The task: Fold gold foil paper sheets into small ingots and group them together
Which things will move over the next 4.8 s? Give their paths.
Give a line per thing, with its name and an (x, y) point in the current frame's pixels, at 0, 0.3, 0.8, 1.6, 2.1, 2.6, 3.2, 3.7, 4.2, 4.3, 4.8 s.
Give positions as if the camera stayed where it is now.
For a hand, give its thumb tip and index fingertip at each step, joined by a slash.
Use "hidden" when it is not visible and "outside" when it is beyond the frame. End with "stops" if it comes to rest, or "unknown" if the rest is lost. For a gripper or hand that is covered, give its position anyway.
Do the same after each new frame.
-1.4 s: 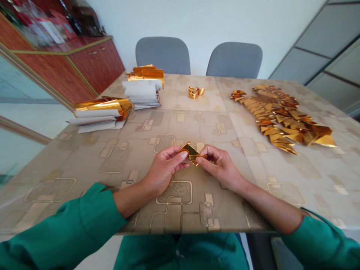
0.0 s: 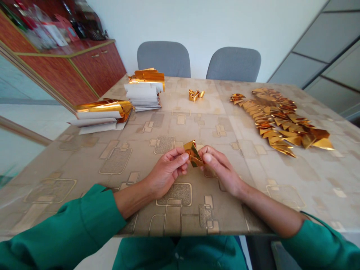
folded gold foil ingot: (193, 154) (198, 162) (196, 165) (196, 170) (195, 166) (192, 167) (191, 167) (191, 167) (192, 164) (192, 166) (200, 164)
left hand: (192, 156)/(188, 157) (196, 162)/(194, 162) (194, 164)/(193, 169) (193, 168)/(194, 159) (192, 163)/(195, 154) (196, 163)/(193, 156) (196, 167)/(194, 156) (194, 164)/(194, 155) (194, 162)/(196, 155) stops
right hand: (201, 156)/(201, 164) (201, 156)/(200, 167) (203, 163)/(205, 170) (202, 164)/(202, 166) (200, 162)/(200, 164) (199, 162)/(200, 166) (198, 162)/(201, 167) (198, 164)/(199, 166) (199, 157)/(199, 165) (198, 161)/(201, 167) (202, 155)/(208, 164)

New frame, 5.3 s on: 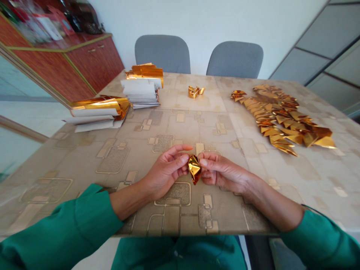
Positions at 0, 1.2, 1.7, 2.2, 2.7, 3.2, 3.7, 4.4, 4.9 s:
folded gold foil ingot: (195, 168) (189, 168) (194, 162) (195, 168) (201, 163) (194, 152) (197, 160) (192, 170) (191, 168)
left hand: (191, 157)/(192, 150) (195, 162)/(197, 156) (192, 160)/(197, 152) (195, 169)/(196, 156) (193, 166)/(196, 154) (190, 159)/(186, 147) (191, 157)/(192, 157) (198, 166)/(189, 164) (194, 162)/(189, 162)
right hand: (201, 161)/(201, 163) (197, 165)/(194, 165) (200, 160)/(202, 163) (199, 163)/(194, 161) (204, 154)/(201, 159) (204, 165)/(200, 149) (204, 159)/(201, 154) (198, 163)/(196, 159) (198, 162)/(198, 159)

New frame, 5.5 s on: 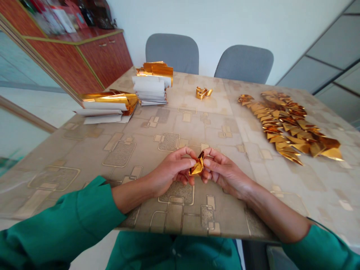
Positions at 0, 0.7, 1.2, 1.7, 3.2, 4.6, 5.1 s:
folded gold foil ingot: (197, 166) (196, 167) (198, 158) (197, 153) (209, 93) stops
left hand: (199, 162)/(195, 161) (199, 168)/(197, 162) (198, 159)/(198, 155) (198, 158)/(194, 150) (182, 157)/(195, 151) (169, 139)/(179, 139) (116, 102)/(111, 106)
right hand: (205, 162)/(205, 159) (203, 163)/(204, 160) (207, 157)/(208, 155) (202, 158)/(203, 152) (211, 97)/(212, 93) (197, 107)/(193, 107) (222, 153)/(217, 151)

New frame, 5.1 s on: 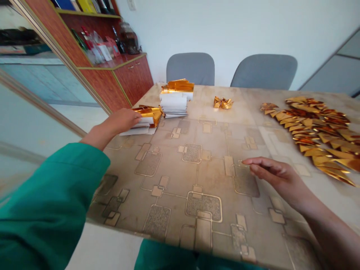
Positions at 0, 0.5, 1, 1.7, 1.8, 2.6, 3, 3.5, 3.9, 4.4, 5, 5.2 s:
gold foil sheet with white back: (142, 115) (186, 139) (236, 173) (236, 182) (236, 182) (225, 170) (225, 171) (225, 170) (225, 167) stops
left hand: (146, 116)/(142, 120) (179, 126)/(184, 130) (216, 162)/(213, 148) (216, 184)/(220, 183) (217, 186)/(218, 186) (210, 173)/(212, 160) (212, 172)/(215, 158) (209, 172)/(214, 157) (233, 195)/(236, 176) (219, 206)/(223, 178) (212, 202)/(216, 178) (212, 202)/(215, 177)
right hand: (251, 167)/(244, 164) (253, 171)/(242, 147) (247, 167)/(248, 145) (241, 175)/(239, 149) (241, 176)/(239, 149) (241, 170)/(243, 174) (240, 169)/(246, 173) (239, 167)/(247, 173) (239, 167)/(246, 173) (239, 167)/(245, 172) (229, 184)/(222, 180) (232, 185)/(227, 182)

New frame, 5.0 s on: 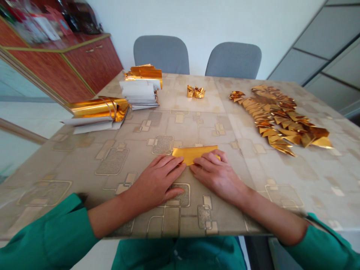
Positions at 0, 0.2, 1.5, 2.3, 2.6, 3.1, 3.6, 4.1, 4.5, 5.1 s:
gold foil sheet with white back: (195, 155) (194, 156) (194, 157) (191, 159) (190, 163) (192, 166) (195, 159) (194, 157) stops
left hand: (183, 190)/(187, 166) (182, 190)/(186, 166) (175, 174)/(179, 167) (185, 164)/(182, 168) (185, 174)/(185, 170) (186, 171)/(185, 168) (182, 170)/(180, 170) (182, 166)/(178, 168) (181, 163)/(175, 164) (184, 165)/(185, 164)
right hand: (197, 170)/(192, 168) (201, 171)/(197, 169) (211, 166)/(211, 165) (194, 164)/(198, 166) (195, 165)/(198, 170) (194, 173)/(198, 178) (196, 170)/(199, 173) (196, 166)/(200, 171) (196, 163)/(201, 169) (196, 164)/(203, 168)

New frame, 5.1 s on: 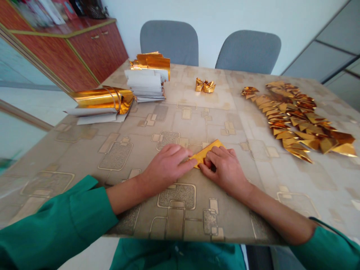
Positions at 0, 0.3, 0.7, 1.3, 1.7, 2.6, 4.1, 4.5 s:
gold foil sheet with white back: (201, 155) (201, 156) (201, 157) (205, 154) (205, 160) (201, 165) (199, 166) (198, 167)
left hand: (190, 165)/(191, 164) (186, 174)/(192, 168) (178, 171)/(184, 166) (198, 169)/(197, 169) (192, 161)/(194, 161) (195, 169)/(194, 163) (189, 201)/(194, 189) (189, 204)/(192, 190)
right hand: (202, 163)/(210, 169) (203, 164)/(209, 168) (208, 164)/(210, 166) (208, 164)/(210, 166) (220, 166)/(212, 166) (220, 181)/(210, 185) (198, 176)/(201, 178) (198, 175)/(202, 176)

